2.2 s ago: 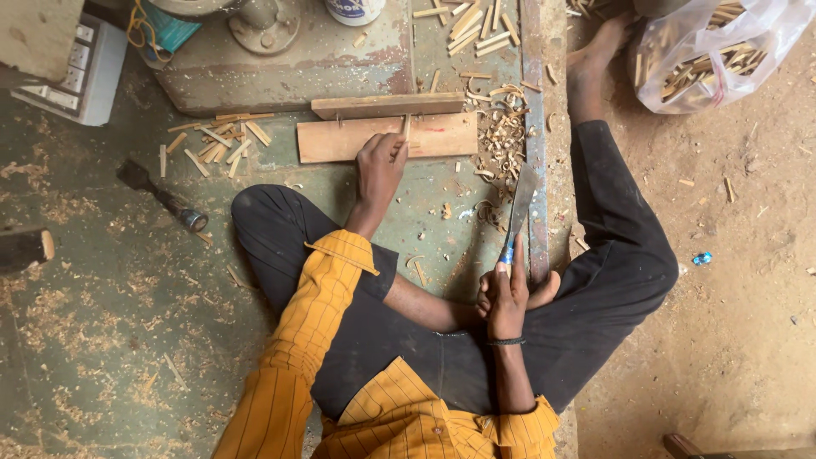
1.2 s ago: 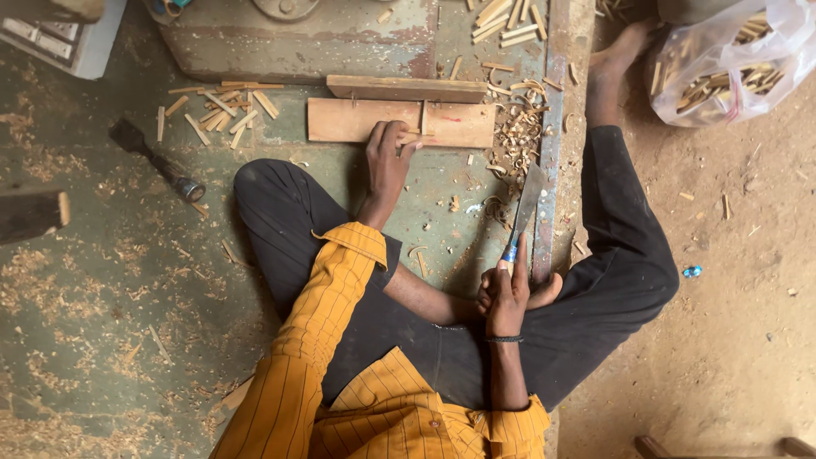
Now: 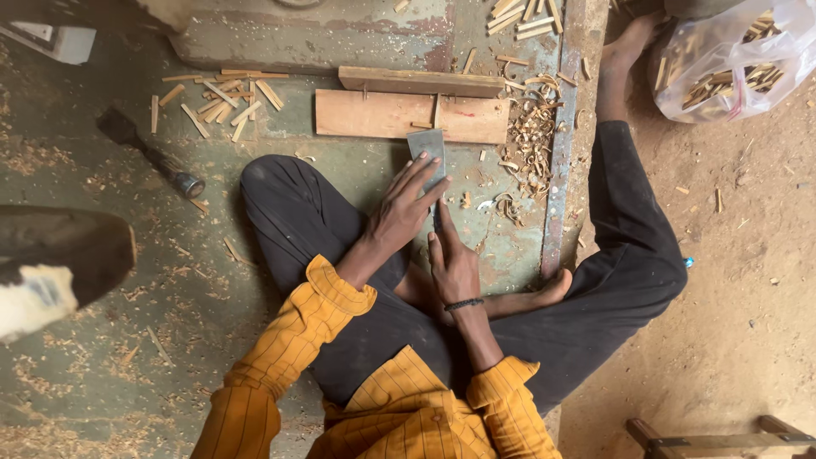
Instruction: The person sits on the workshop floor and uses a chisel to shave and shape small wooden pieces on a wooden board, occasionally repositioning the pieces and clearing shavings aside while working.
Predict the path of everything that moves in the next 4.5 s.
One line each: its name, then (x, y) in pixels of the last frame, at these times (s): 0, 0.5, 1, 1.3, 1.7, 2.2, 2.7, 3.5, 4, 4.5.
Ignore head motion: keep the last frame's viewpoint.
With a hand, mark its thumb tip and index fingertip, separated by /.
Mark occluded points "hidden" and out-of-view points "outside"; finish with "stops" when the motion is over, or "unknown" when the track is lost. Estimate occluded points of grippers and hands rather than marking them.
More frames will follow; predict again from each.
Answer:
wide-bladed chisel with blue-banded handle: (432, 185) (435, 186) (433, 178) (433, 148) (431, 182) (432, 175) (434, 164) (430, 148) (525, 212) (548, 211)
small wooden stick: (436, 111) (436, 111) (436, 111) (436, 111) (436, 111) (436, 111) (436, 111) (436, 113) (436, 114) (441, 169)
left hand: (422, 196)/(448, 179) (426, 200)/(448, 177) (426, 187)/(449, 164) (426, 159)/(449, 137) (422, 190)/(446, 168) (423, 182)/(447, 159) (419, 163)/(450, 144) (416, 149)/(450, 127) (435, 141)/(424, 129) (447, 171)/(446, 158)
right hand: (431, 236)/(446, 199) (432, 236)/(447, 200) (431, 228)/(446, 193) (429, 199)/(444, 165) (428, 231)/(445, 196) (429, 221)/(443, 184) (427, 210)/(443, 178) (419, 190)/(438, 156) (498, 261)/(492, 250) (507, 255)/(510, 252)

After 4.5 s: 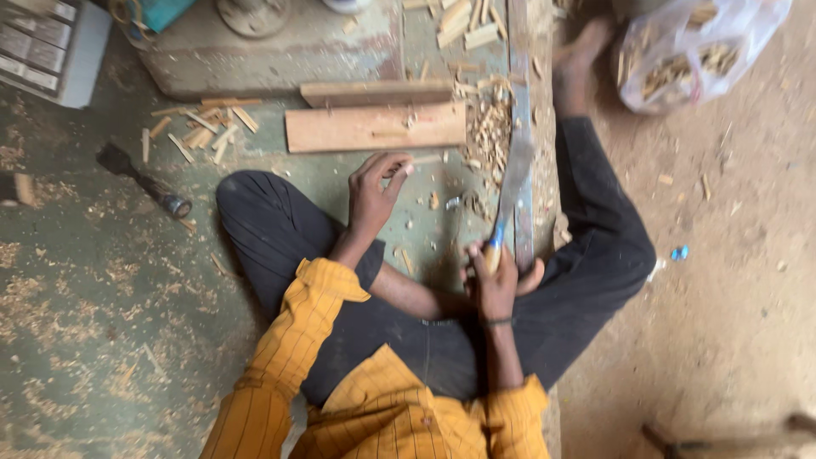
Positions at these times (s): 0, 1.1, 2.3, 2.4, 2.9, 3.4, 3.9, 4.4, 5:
wide-bladed chisel with blue-banded handle: (509, 201) (481, 200) (404, 177) (405, 174) (393, 155) (491, 204) (499, 202) (432, 208) (471, 204)
small wooden stick: (400, 170) (405, 173) (393, 116) (393, 116) (393, 116) (393, 116) (404, 144) (388, 147) (373, 150)
left hand: (407, 171)/(404, 159) (402, 183)/(402, 174) (393, 200)/(407, 173) (393, 197)/(407, 170) (388, 177)/(396, 144) (384, 136)/(379, 134) (402, 144)/(394, 136) (414, 181)/(409, 175) (385, 151)/(376, 138)
right hand: (473, 247)/(478, 245) (448, 242)/(455, 231) (409, 221)/(415, 184) (408, 216)/(414, 180) (398, 196)/(405, 163) (472, 247)/(470, 233) (471, 246)/(472, 233) (434, 242)/(440, 243) (466, 249)/(461, 245)

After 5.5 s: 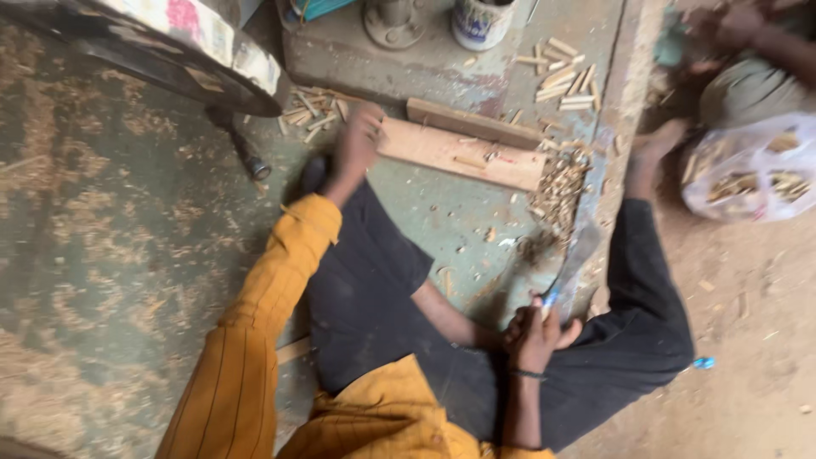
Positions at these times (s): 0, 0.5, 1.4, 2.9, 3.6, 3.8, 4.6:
wide-bladed chisel with blue-banded handle: (566, 274) (563, 268) (631, 358) (660, 369) (520, 250) (472, 214) (469, 202)
left hand: (386, 126)/(378, 108) (436, 171)/(405, 115) (572, 119)/(574, 115) (480, 168)/(482, 161) (467, 188)/(474, 163) (455, 219)/(481, 197) (457, 205)/(479, 183)
right hand: (540, 301)/(534, 293) (538, 297)/(532, 288) (578, 379)/(589, 366) (612, 381)/(615, 366) (498, 293)/(524, 266) (461, 256)/(482, 225) (461, 237)/(475, 211)

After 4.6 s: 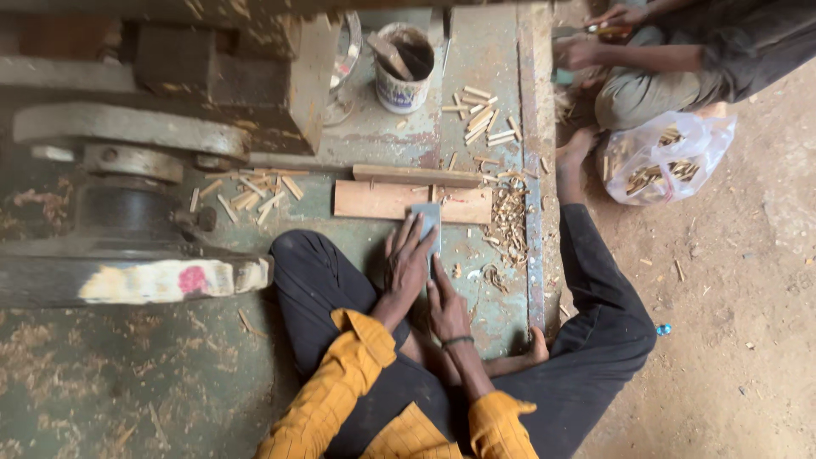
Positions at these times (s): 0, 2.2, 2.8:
wide-bladed chisel with blue-banded handle: (430, 247) (473, 271) (470, 268)
right hand: (430, 283)/(438, 255) (404, 299)/(420, 265) (461, 301)/(482, 270)

